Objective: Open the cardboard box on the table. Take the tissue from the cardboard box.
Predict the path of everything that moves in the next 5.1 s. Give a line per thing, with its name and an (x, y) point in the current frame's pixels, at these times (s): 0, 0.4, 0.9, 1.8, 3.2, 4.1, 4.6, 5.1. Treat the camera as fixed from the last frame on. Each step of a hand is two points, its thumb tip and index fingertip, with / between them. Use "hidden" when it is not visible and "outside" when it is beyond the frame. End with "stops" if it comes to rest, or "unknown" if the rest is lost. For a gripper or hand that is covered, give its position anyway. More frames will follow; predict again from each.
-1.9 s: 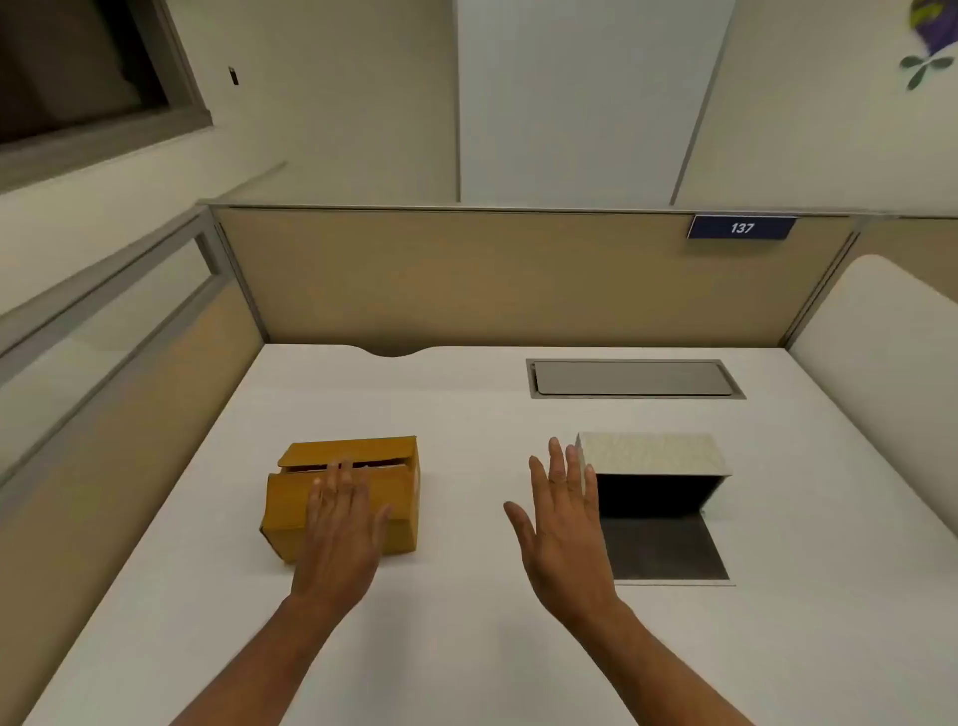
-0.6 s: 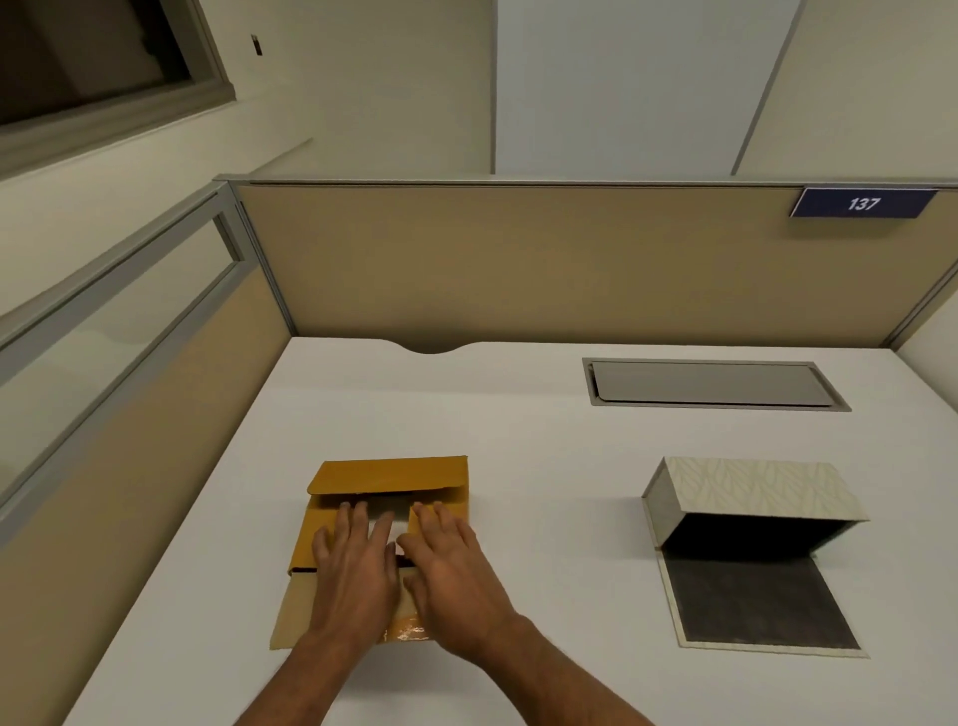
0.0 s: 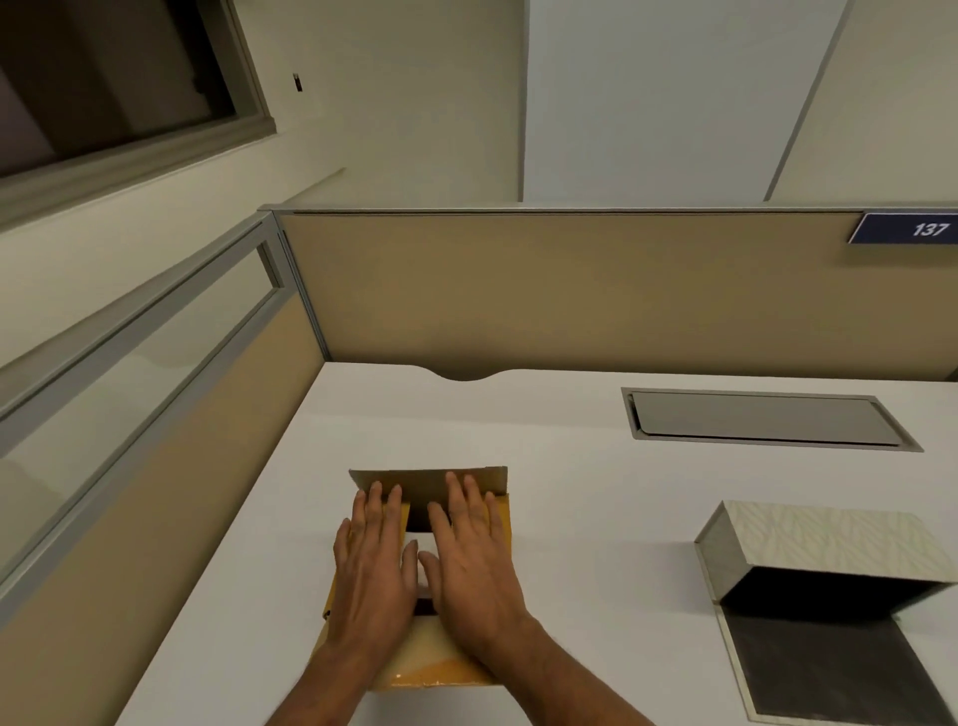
left hand: (414, 533)/(395, 489) (426, 532)/(400, 483) (335, 537)/(344, 482) (392, 555)/(367, 512) (408, 559)/(404, 517) (416, 562)/(402, 515) stops
right hand: (418, 540)/(432, 493) (427, 535)/(461, 480) (537, 521)/(522, 476) (499, 554)/(524, 517) (445, 599)/(463, 555) (439, 603)/(462, 557) (440, 603)/(459, 559) (444, 604)/(447, 548)

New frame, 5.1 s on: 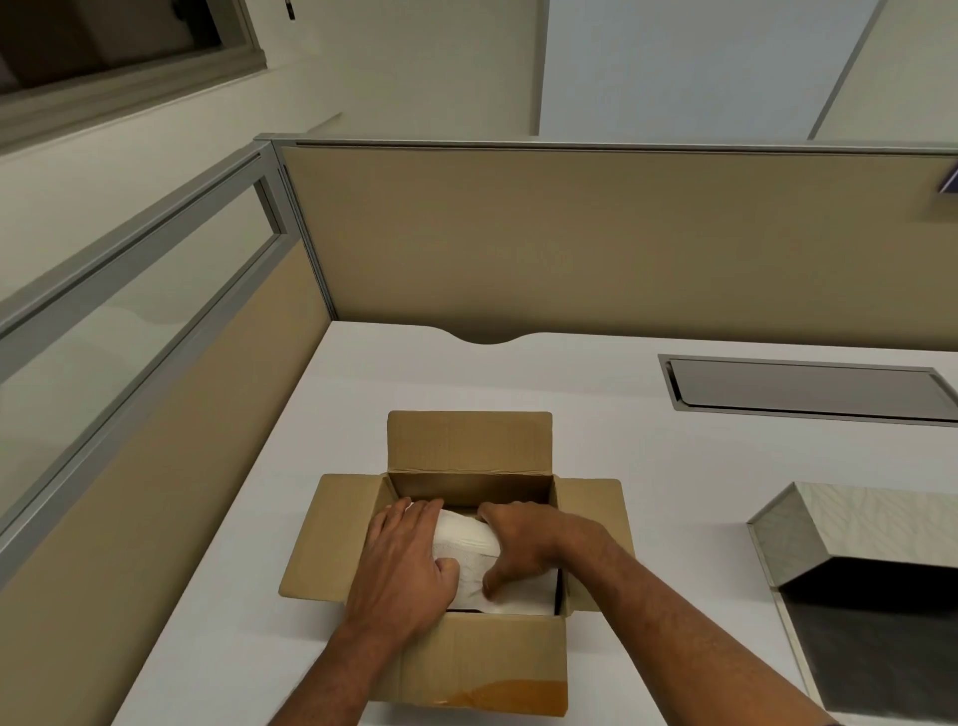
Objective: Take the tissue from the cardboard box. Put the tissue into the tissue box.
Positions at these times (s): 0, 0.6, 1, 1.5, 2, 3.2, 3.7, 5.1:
stack of white tissues: (469, 557) (464, 537) (470, 538) (478, 526) (476, 490) outside outside (953, 641)
left hand: (452, 549)/(436, 489) (452, 568)/(444, 477) (439, 568)/(444, 493) (429, 559)/(433, 495) (448, 531)/(409, 449) (942, 640)/(819, 610) (917, 629)/(813, 606) (870, 603)/(790, 578)
right hand: (480, 589)/(478, 525) (483, 572)/(472, 498) (495, 573)/(483, 501) (497, 557)/(510, 490) (510, 524)/(537, 442) outside outside outside

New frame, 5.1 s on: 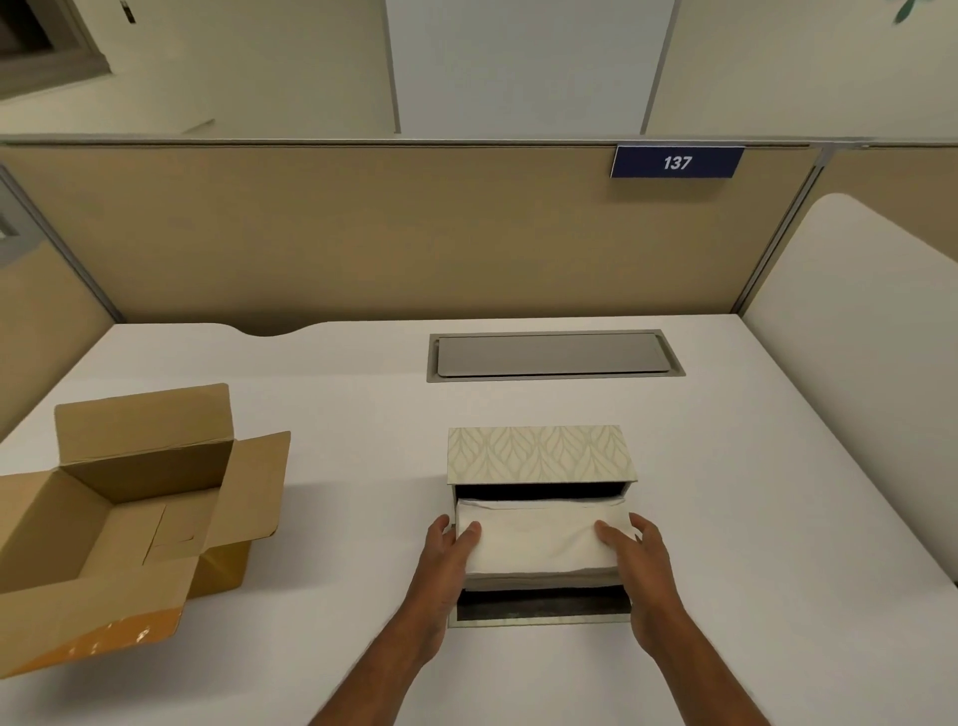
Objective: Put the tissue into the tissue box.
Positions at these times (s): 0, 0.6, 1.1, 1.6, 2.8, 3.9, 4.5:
patterned cream tissue box: (540, 473) (540, 473) (540, 473) (540, 473) (535, 472) (546, 541) (545, 561)
left hand: (475, 519)/(449, 510) (477, 514)/(443, 505) (465, 522)/(459, 507) (465, 526)/(463, 508) (440, 470)/(439, 463) (471, 584)/(471, 507) (473, 627)/(469, 550)
right hand: (600, 522)/(623, 509) (599, 520)/(623, 512) (600, 515)/(619, 499) (609, 512)/(627, 499) (626, 450)/(629, 453) (636, 578)/(647, 511) (643, 639)/(635, 558)

